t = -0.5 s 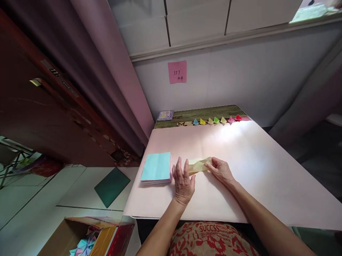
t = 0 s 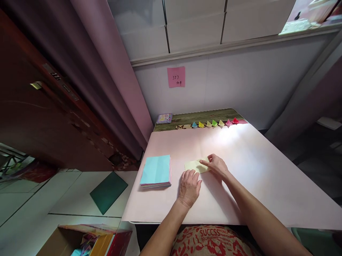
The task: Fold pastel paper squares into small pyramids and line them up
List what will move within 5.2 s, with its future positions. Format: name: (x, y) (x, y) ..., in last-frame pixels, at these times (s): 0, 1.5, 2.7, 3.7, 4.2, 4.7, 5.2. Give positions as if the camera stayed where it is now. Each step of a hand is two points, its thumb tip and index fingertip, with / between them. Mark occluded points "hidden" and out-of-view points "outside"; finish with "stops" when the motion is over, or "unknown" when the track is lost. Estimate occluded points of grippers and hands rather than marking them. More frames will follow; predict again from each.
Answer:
pale yellow paper square: (196, 166) (193, 161) (199, 168) (205, 176) (203, 174) (198, 164) (197, 167)
left hand: (199, 181)/(201, 176) (202, 167)/(202, 169) (195, 165)/(194, 162) (200, 168)/(197, 174) (197, 166)/(196, 170) (192, 163)/(193, 169) (192, 164)/(194, 170)
right hand: (202, 161)/(208, 161) (204, 163)/(206, 166) (201, 169)/(202, 172) (204, 174)/(208, 177) (203, 172)/(207, 175) (214, 156)/(206, 162) (199, 158)/(198, 164)

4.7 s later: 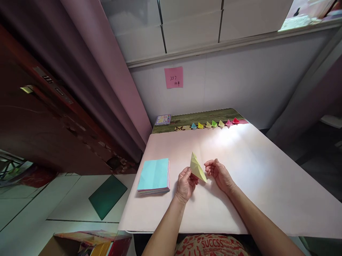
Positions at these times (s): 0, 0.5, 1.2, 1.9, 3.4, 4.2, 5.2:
pale yellow paper square: (197, 169) (197, 172) (204, 177) (201, 172) (192, 164) (197, 170) (194, 171)
left hand: (191, 168)/(193, 174) (192, 169)/(194, 174) (199, 173)/(198, 174) (196, 171)/(196, 167) (195, 171)/(195, 173) (195, 169)/(196, 172) (188, 169)/(191, 172)
right hand: (215, 159)/(206, 166) (198, 163)/(198, 168) (205, 168)/(206, 169) (203, 187)/(198, 178) (204, 172)/(205, 160) (200, 168)/(200, 172) (199, 170)/(200, 173)

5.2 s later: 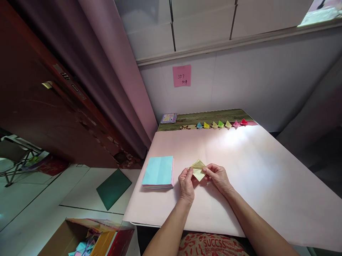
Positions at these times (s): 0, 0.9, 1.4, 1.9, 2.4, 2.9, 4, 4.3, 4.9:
pale yellow paper square: (198, 170) (200, 166) (198, 167) (198, 169) (198, 172) (200, 176) (203, 179) (198, 171) (194, 166)
left hand: (193, 168)/(195, 171) (202, 174)/(202, 173) (191, 168)/(198, 172) (202, 173)/(201, 174) (199, 172)/(198, 171) (199, 171)/(198, 174) (200, 173)/(199, 177) (194, 169)/(193, 173) (190, 167)/(190, 170)
right hand: (203, 169)/(204, 173) (206, 170)/(204, 168) (204, 172)/(198, 172) (202, 173)/(200, 166) (201, 173)/(200, 175) (202, 173)/(203, 175) (206, 169)/(210, 179) (208, 167)/(203, 175) (200, 174)/(204, 179)

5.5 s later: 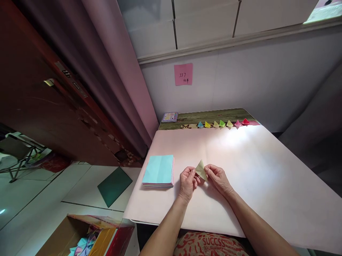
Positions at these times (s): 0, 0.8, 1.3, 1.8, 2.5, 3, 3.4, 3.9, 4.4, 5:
pale yellow paper square: (201, 170) (200, 173) (198, 169) (196, 166) (202, 167) (202, 169) (201, 170) (202, 177) (205, 175) (200, 169)
left hand: (196, 169)/(196, 172) (195, 168)/(195, 170) (193, 168)/(193, 169) (192, 168)/(192, 169) (205, 176)/(201, 165) (201, 172)/(201, 170) (201, 173)/(200, 175) (200, 171)/(200, 178) (205, 175)/(204, 183) (200, 171)/(200, 177)
right hand: (205, 169)/(206, 176) (203, 171)/(205, 171) (202, 178)/(195, 174) (200, 178)/(194, 173) (204, 172)/(202, 173) (204, 171)/(203, 171) (205, 169)/(204, 171) (205, 171)/(207, 177) (206, 170)/(207, 174) (202, 173)/(208, 181)

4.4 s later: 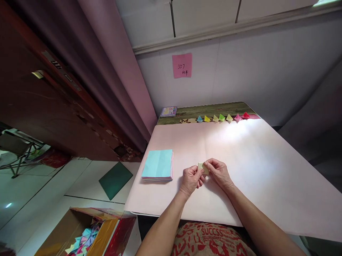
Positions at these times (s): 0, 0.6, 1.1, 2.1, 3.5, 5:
pale yellow paper square: (204, 169) (198, 163) (201, 170) (200, 169) (201, 169) (196, 165)
left hand: (204, 169)/(202, 176) (198, 165)/(198, 170) (200, 166)/(199, 172) (196, 166)/(196, 168) (198, 167)/(195, 162) (197, 166)/(197, 165)
right hand: (205, 163)/(206, 168) (201, 167)/(206, 175) (204, 165)/(207, 170) (206, 166)/(205, 167) (204, 165)/(205, 162) (201, 167)/(198, 165)

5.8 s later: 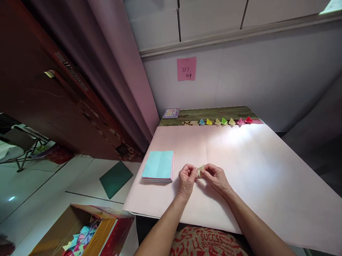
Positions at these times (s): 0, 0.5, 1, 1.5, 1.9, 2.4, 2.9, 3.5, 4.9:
pale yellow paper square: (200, 171) (202, 167) (200, 167) (198, 168) (199, 168) (200, 167) (201, 168) (202, 170) (210, 159)
left hand: (198, 168)/(195, 171) (201, 170)/(198, 168) (196, 167)/(197, 169) (202, 170)/(201, 172) (201, 170)/(201, 171) (195, 167)/(198, 170) (197, 169)/(196, 165) (200, 167)/(199, 166) (209, 157)/(205, 158)
right hand: (202, 171)/(203, 174) (206, 166)/(208, 168) (204, 169)/(204, 164) (203, 169)/(203, 172) (203, 169)/(202, 171) (202, 170)/(201, 164) (205, 168)/(203, 165) (204, 169)/(203, 162) (210, 160)/(211, 159)

